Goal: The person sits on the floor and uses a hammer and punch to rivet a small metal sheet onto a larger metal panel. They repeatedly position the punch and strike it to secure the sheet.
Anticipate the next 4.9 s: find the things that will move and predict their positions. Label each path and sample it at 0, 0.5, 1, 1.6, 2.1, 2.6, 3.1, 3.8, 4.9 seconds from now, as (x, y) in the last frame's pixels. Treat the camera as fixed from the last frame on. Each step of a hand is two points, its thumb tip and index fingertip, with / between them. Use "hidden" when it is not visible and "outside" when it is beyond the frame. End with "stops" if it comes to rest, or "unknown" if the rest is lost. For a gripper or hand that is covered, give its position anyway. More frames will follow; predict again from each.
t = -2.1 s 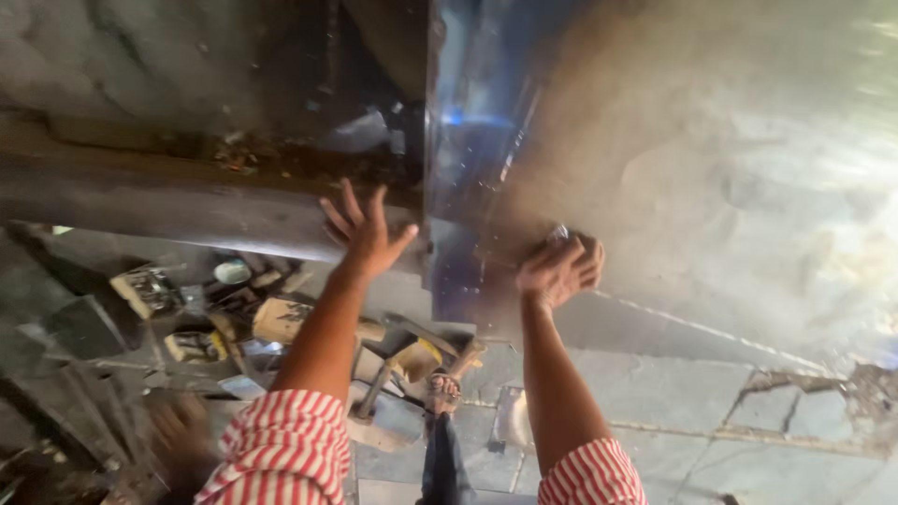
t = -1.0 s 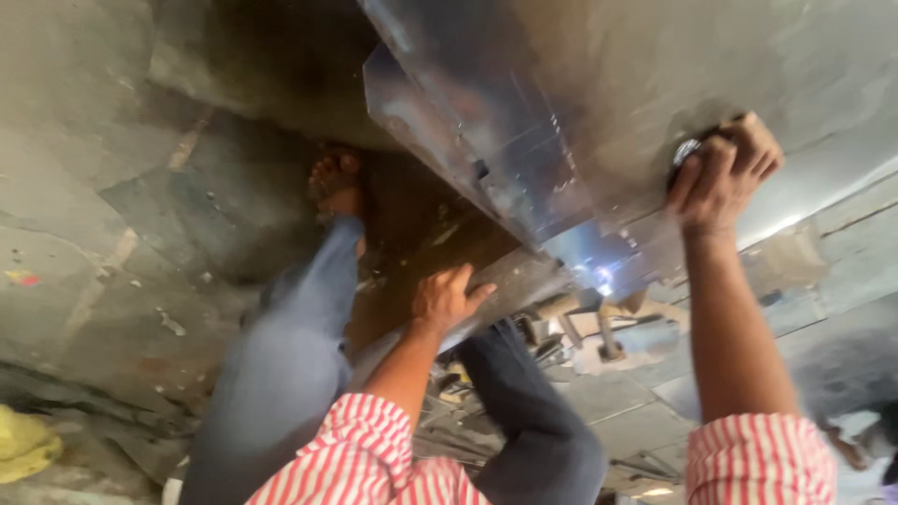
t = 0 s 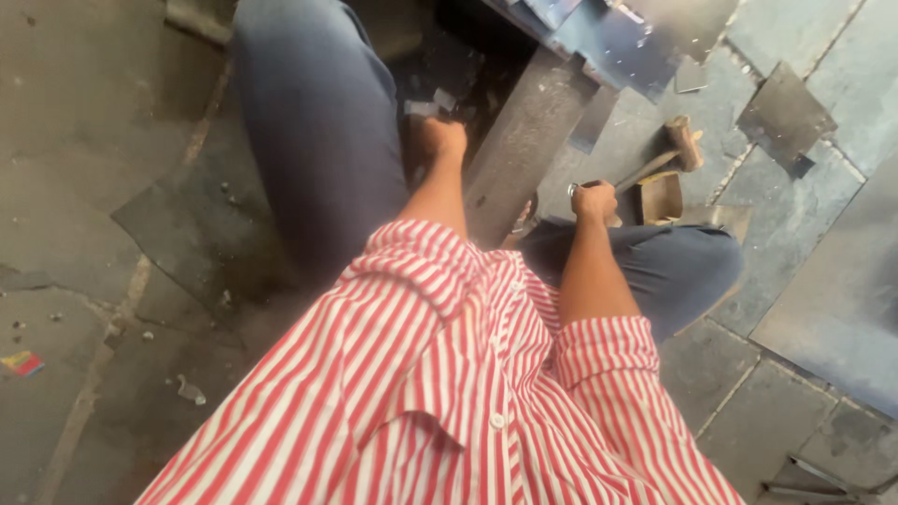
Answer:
small chrome tape measure: (574, 189) (599, 211) stops
large metal panel: (589, 17) (589, 17) (589, 17) (589, 17) (589, 17) (589, 17) (589, 17) outside outside
narrow notched metal sheet: (652, 42) (652, 42) (652, 42) (652, 42) (652, 42) (652, 42) (652, 42) (674, 24) (673, 27)
dark metal punch: hidden hidden hidden (446, 94) (453, 49) (537, 16) outside hidden hidden
left hand: (453, 126)/(445, 126) (456, 126)/(456, 126) (471, 131)/(467, 131) (452, 110)/(446, 102) (466, 54)/(462, 48) (545, 33)/(545, 27) (645, 2)/outside (647, 13)/outside (655, 15)/outside
right hand: (583, 196)/(588, 195) (575, 153)/(570, 161) (564, 102)/(577, 125) (567, 96)/(576, 115) (490, 198)/(509, 196) (480, 181)/(485, 177) (628, 161)/(621, 154) (630, 63)/(613, 51) (637, 60)/(623, 38)

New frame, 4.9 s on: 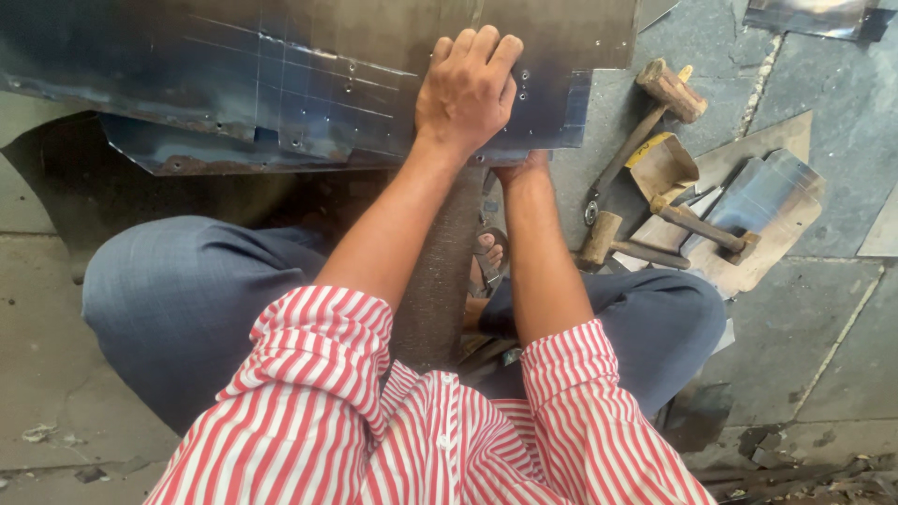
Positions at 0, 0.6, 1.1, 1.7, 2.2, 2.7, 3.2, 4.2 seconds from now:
large metal panel: (281, 63) (278, 67) (280, 70) (272, 68) (276, 68) (281, 68) (209, 44) outside
narrow notched metal sheet: (547, 59) (556, 59) (556, 60) (556, 59) (559, 57) (564, 59) (480, 71) (474, 31)
left hand: (507, 71)/(514, 46) (508, 71)/(521, 42) (508, 77)/(525, 74) (507, 77)/(526, 72) (512, 73)/(528, 73) (518, 101)/(530, 73) (447, 113)/(442, 97) (460, 87)/(460, 73)
right hand: (536, 84)/(508, 64) (536, 82)/(510, 68) (505, 136)/(498, 132) (534, 102)/(515, 95) (533, 100)/(514, 94) (557, 93)/(520, 80) (507, 128)/(483, 120) (547, 17)/(549, 2)

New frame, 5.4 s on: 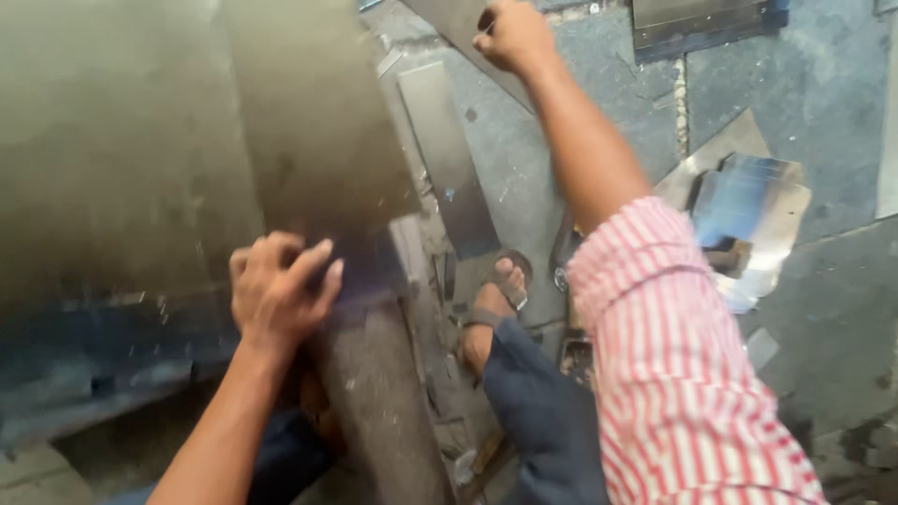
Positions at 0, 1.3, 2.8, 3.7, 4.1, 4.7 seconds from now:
large metal panel: (119, 189) (131, 226) stops
narrow notched metal sheet: (316, 133) (315, 119) (315, 122) (354, 156) stops
small dark sheet-metal offcut: hidden hidden hidden (400, 180) (357, 397) (343, 419)
left hand: (338, 262)/(329, 243) (336, 250)/(325, 234) (333, 251)/(324, 235) (316, 286)/(301, 279) (315, 301)/(299, 291) (257, 328)/(256, 321)
right hand: (476, 35)/(480, 18) outside (359, 92)/(358, 83) (411, 204)/(411, 182) (364, 405)/(365, 380) (354, 428)/(348, 417)

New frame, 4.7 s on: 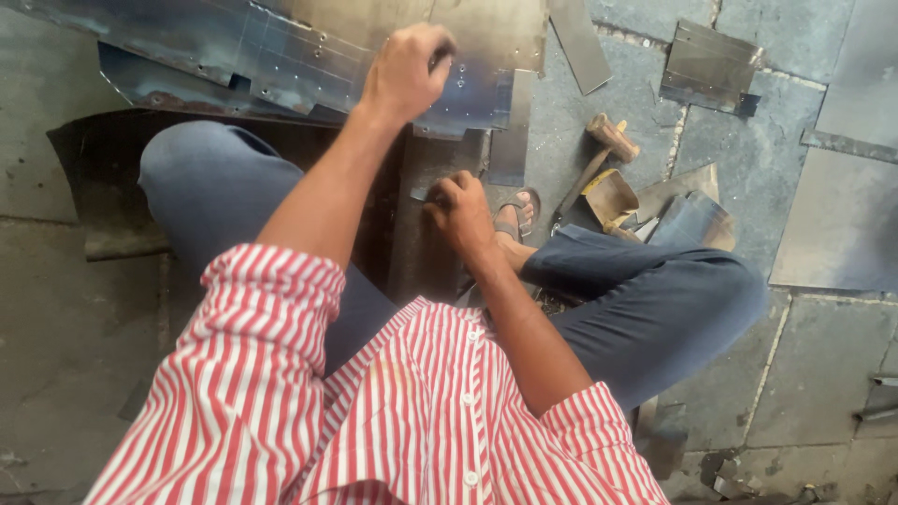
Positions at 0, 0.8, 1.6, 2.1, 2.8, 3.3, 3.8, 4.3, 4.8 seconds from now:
large metal panel: (246, 42) (246, 42) (246, 42) (246, 42) (246, 42) (246, 42) (246, 42) (260, 51) (275, 56)
narrow notched metal sheet: (491, 45) (488, 64) (493, 58) (490, 45) (493, 38) (493, 35) (512, 29) (515, 48) (519, 55)
left hand: (446, 58)/(450, 50) (446, 97)/(445, 51) (422, 134)/(472, 57) (427, 125)/(477, 41) (433, 132)/(482, 42) (434, 126)/(492, 39) (471, 135)/(515, 54) (483, 106)/(487, 95) (496, 71)/(501, 43)
right hand: (429, 208)/(435, 192) (489, 108)/(487, 116) (523, 107)/(511, 115) (469, 114)/(470, 102) (512, 100)/(508, 92) (489, 84)/(479, 65) (527, 94)/(511, 82) (515, 95)/(496, 96) (509, 85)/(489, 82)

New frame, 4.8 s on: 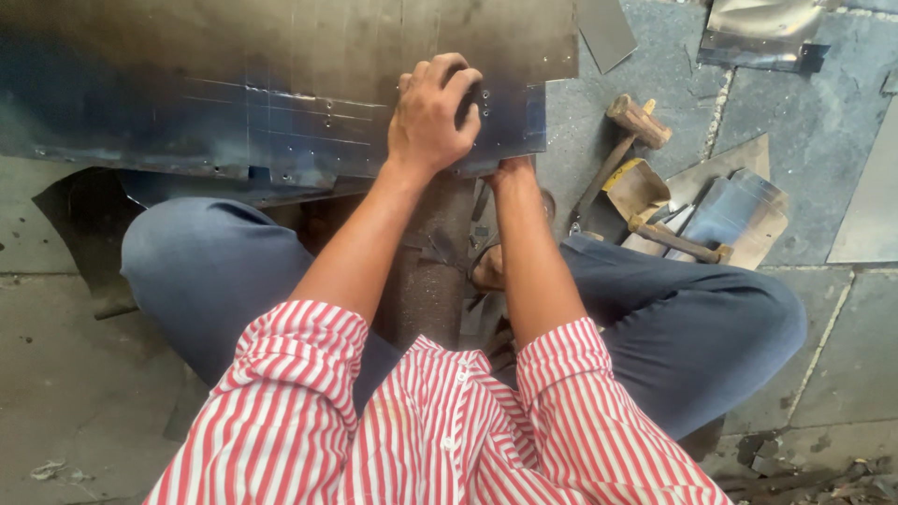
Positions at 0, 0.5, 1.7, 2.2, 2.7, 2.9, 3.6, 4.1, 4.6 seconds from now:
large metal panel: (246, 81) (240, 84) (241, 103) (248, 109) (250, 114) (251, 117) stops
left hand: (474, 112)/(475, 81) (474, 110)/(477, 81) (472, 110)/(475, 78) (470, 112)/(474, 80) (471, 112)/(477, 82) (470, 112)/(474, 82) (471, 111)/(475, 81) (469, 111)/(480, 99) (467, 114)/(478, 100)
right hand: (501, 103)/(478, 100) (503, 111)/(481, 110) (497, 102)/(469, 90) (498, 103)/(472, 95) (498, 97)/(472, 86) (493, 97)/(467, 86) (486, 99)/(461, 86) (503, 117)/(485, 110) (498, 114)/(479, 111)

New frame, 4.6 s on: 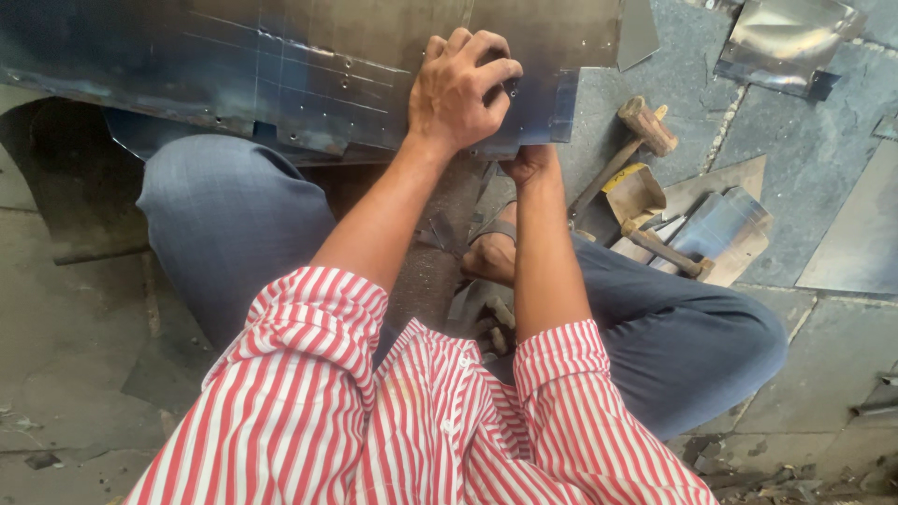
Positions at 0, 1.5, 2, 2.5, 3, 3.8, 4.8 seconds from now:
large metal panel: (267, 62) (208, 60) (219, 41) (251, 35) stops
narrow notched metal sheet: (550, 49) (489, 89) (477, 83) stops
small dark hammer: hidden hidden (483, 187) (483, 187) (484, 183) hidden (551, 184)
long wooden-handled metal hammer: (668, 252) (668, 252) (668, 252) (668, 252) (668, 252) (668, 252) (716, 293)
left hand: (500, 89)/(514, 76) (445, 126)/(443, 112) (447, 129)/(448, 113) (448, 126)/(455, 114) (437, 127)/(455, 114) (421, 122)/(437, 114) (457, 126)/(462, 113)
right hand: (524, 94)/(504, 88) (505, 135)/(499, 136) (461, 216)/(468, 215) (436, 228)/(446, 225) (457, 218)/(475, 215) (583, 325)/(587, 323) (697, 271)/(687, 283)

